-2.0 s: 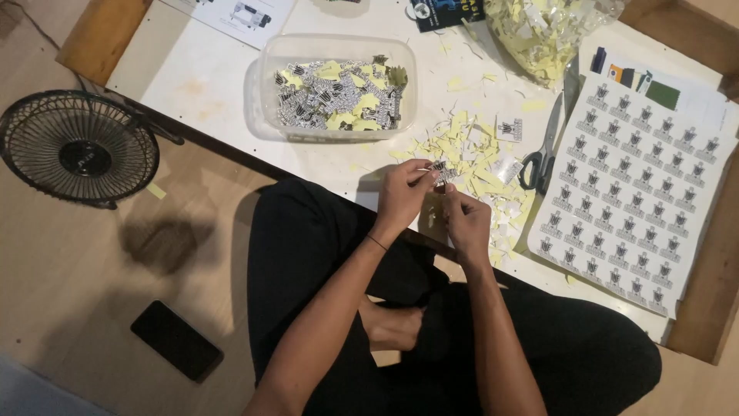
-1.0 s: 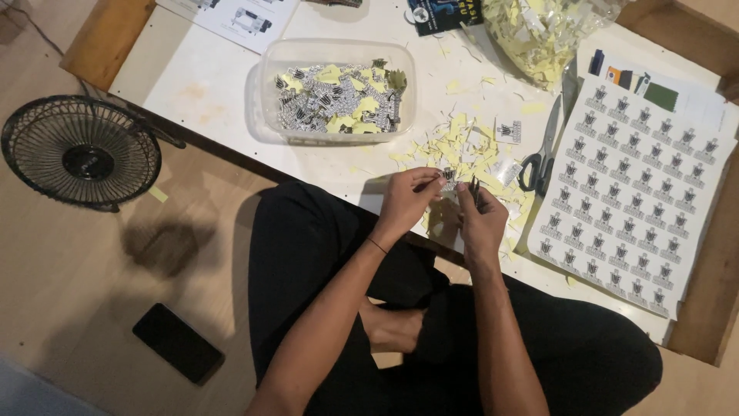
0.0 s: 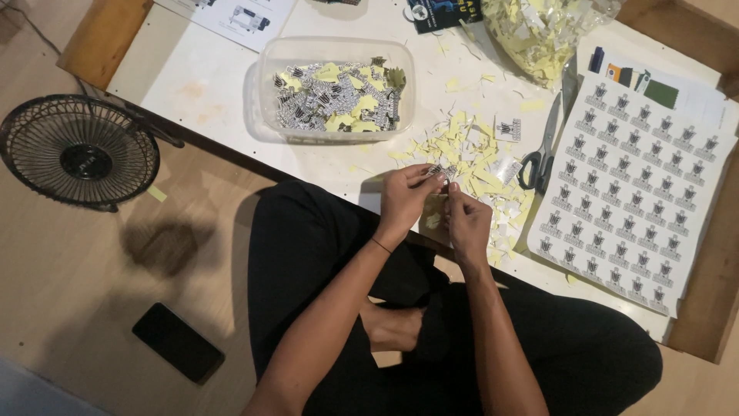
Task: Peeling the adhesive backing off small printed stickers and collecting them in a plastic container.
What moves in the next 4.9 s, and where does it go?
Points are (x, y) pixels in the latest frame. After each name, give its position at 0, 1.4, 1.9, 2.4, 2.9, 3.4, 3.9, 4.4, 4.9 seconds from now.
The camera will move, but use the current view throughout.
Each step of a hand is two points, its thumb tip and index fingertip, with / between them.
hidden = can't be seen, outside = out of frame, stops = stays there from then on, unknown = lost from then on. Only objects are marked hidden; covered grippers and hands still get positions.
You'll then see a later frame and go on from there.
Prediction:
small black thread snips: (447, 186) (446, 186) (445, 186) (448, 186) (447, 186) (447, 186) (472, 187) (476, 188) (460, 192)
left hand: (442, 175)/(435, 168) (439, 180)/(434, 172) (440, 179)/(434, 171) (442, 176)/(434, 169) (443, 176)/(434, 170) (443, 178)/(435, 171) (449, 180)/(441, 174) (443, 180)/(441, 183) (443, 172)/(443, 176)
right hand: (455, 183)/(446, 217) (452, 185)/(449, 220) (450, 187)/(447, 225) (457, 186)/(446, 218) (455, 184)/(446, 219) (455, 183)/(447, 219) (457, 182)/(455, 185) (468, 181)/(461, 179) (448, 192)/(443, 196)

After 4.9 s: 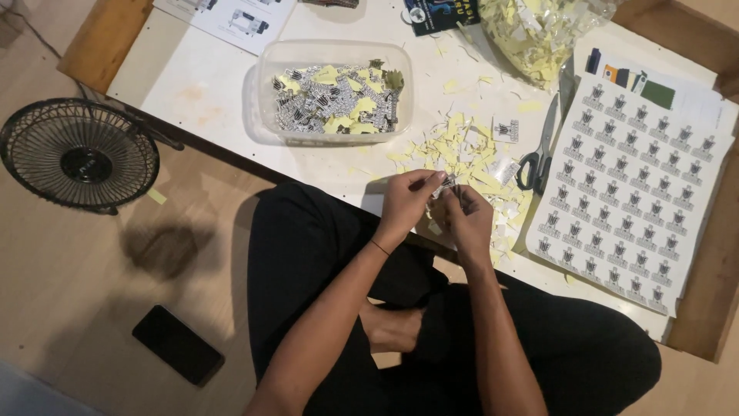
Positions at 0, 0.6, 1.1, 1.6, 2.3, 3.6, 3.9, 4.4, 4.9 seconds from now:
small black thread snips: (458, 193) (461, 191) (464, 192) (446, 188) (443, 191) stops
small printed sticker: (446, 184) (436, 191) (445, 177) (437, 169) stops
right hand: (446, 194)/(442, 197) (449, 190)/(445, 199) (450, 190)/(446, 200) (452, 184)/(444, 217) (451, 187)/(442, 220) (448, 186)/(441, 222) (443, 188)/(435, 220) (451, 187)/(435, 213) (450, 188)/(441, 221)

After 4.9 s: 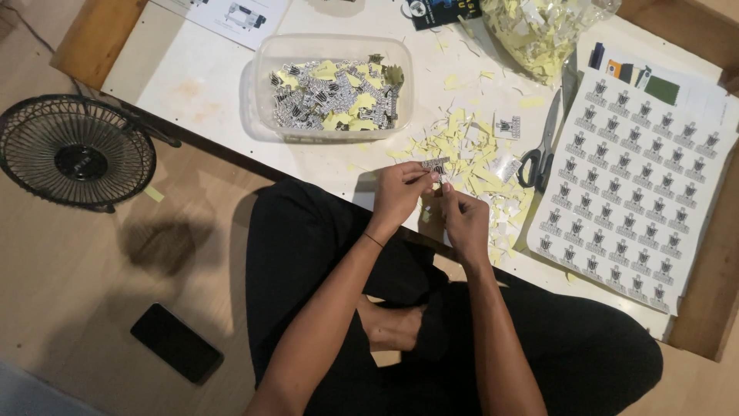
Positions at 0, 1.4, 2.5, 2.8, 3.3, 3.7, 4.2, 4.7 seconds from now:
small black thread snips: (441, 190) (441, 188) (441, 188) (440, 190) (471, 188) (474, 189) (467, 188) (445, 186)
small printed sticker: (435, 166) (434, 166) (434, 166) (437, 167) (446, 180) (442, 178) (440, 175) (434, 170)
right hand: (449, 184)/(440, 218) (450, 185)/(436, 208) (448, 185)/(434, 204) (443, 187)/(432, 211) (456, 180)/(452, 184) (471, 176)/(452, 191) (454, 181)/(448, 191) (454, 180)/(449, 213)

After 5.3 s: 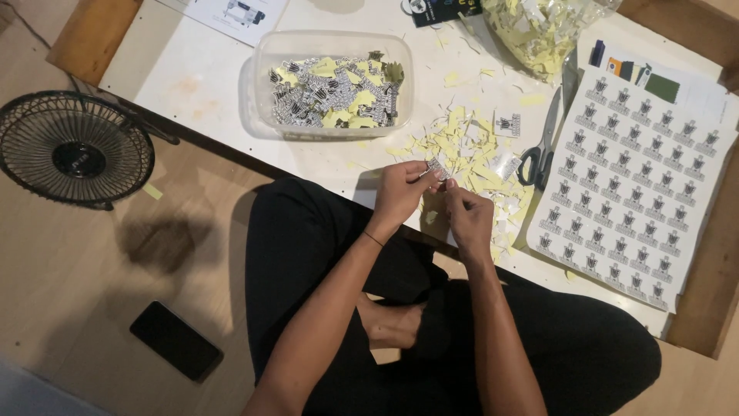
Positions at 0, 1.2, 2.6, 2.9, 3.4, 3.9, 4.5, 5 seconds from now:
small black thread snips: (445, 186) (443, 189) (455, 190) (461, 194) (408, 89) (484, 168) (542, 178) (513, 188)
small printed sticker: (435, 170) (434, 173) (438, 179) (435, 179) (384, 92) hidden hidden hidden
small printed sticker: (506, 163) (506, 163) (506, 163) (506, 163) (506, 163) (520, 169) (535, 176) (488, 192)
left hand: (436, 174)/(434, 169) (433, 177)/(434, 170) (439, 176)/(437, 171) (409, 148)/(422, 152) (430, 176)/(437, 181) (438, 176)/(440, 163) (447, 179)/(450, 172) (474, 197)/(477, 183)
right hand: (451, 181)/(449, 218) (447, 183)/(449, 219) (440, 191)/(441, 190) (443, 193)/(445, 195) (377, 99)/(384, 90) (471, 165)/(472, 158) (517, 177)/(523, 171) (489, 182)/(488, 175)

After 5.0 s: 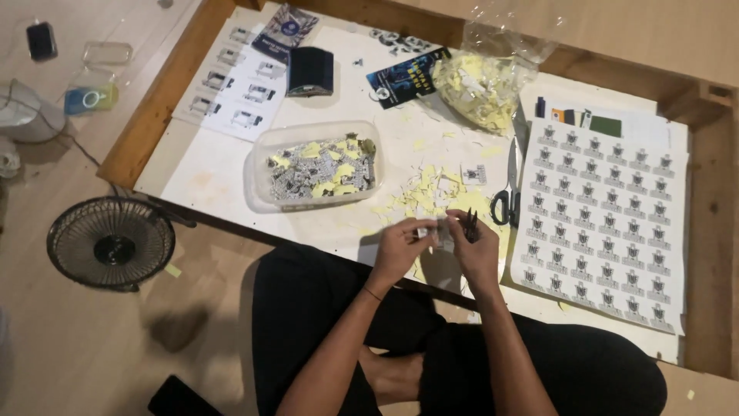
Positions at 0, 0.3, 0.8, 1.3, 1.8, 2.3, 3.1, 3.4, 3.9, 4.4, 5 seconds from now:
small black thread snips: (470, 224) (440, 241) (428, 239) (423, 240) (426, 238) (427, 238) (426, 237) stops
small printed sticker: (436, 226) (419, 218) (399, 211) stops
left hand: (438, 236)/(438, 224) (425, 227)/(421, 212) (417, 220)/(412, 204) stops
right hand: (448, 222)/(448, 216) (443, 229)/(436, 218) (433, 229)/(415, 240) (431, 229)/(414, 242) (432, 230)/(417, 226) (433, 230)/(419, 226) (433, 230)/(416, 232) (430, 230)/(417, 224) stops

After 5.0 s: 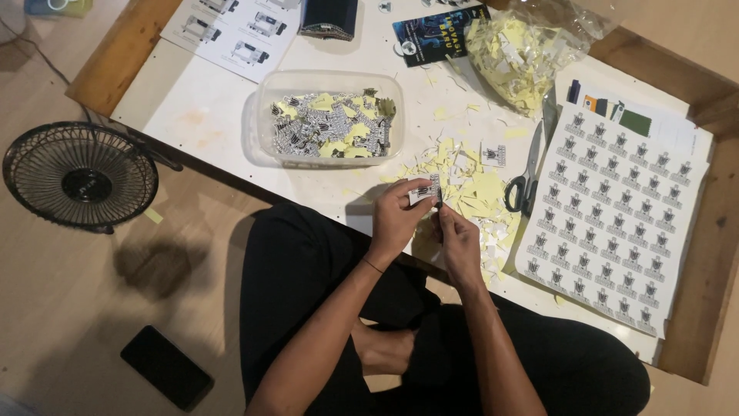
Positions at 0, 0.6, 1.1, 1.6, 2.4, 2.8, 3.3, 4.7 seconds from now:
small black thread snips: (439, 213) (441, 214) (442, 214) (449, 203) (451, 201) (454, 206) (461, 196) (440, 208)
small printed sticker: (424, 191) (428, 192) (427, 190) (435, 200) (437, 200) (437, 201) (434, 192) (426, 186)
left hand: (437, 197)/(432, 179) (439, 199)/(433, 182) (437, 200)/(432, 182) (442, 209)/(442, 189) (445, 210)/(444, 191) (444, 212)/(444, 195) (438, 202)/(424, 178) (436, 196)/(428, 193)
right hand: (445, 209)/(431, 201) (447, 210)/(433, 205) (449, 209)/(431, 218) (455, 204)/(437, 201) (457, 201)/(439, 221) (463, 199)/(448, 213) (448, 202)/(446, 203) (451, 200)/(438, 229)

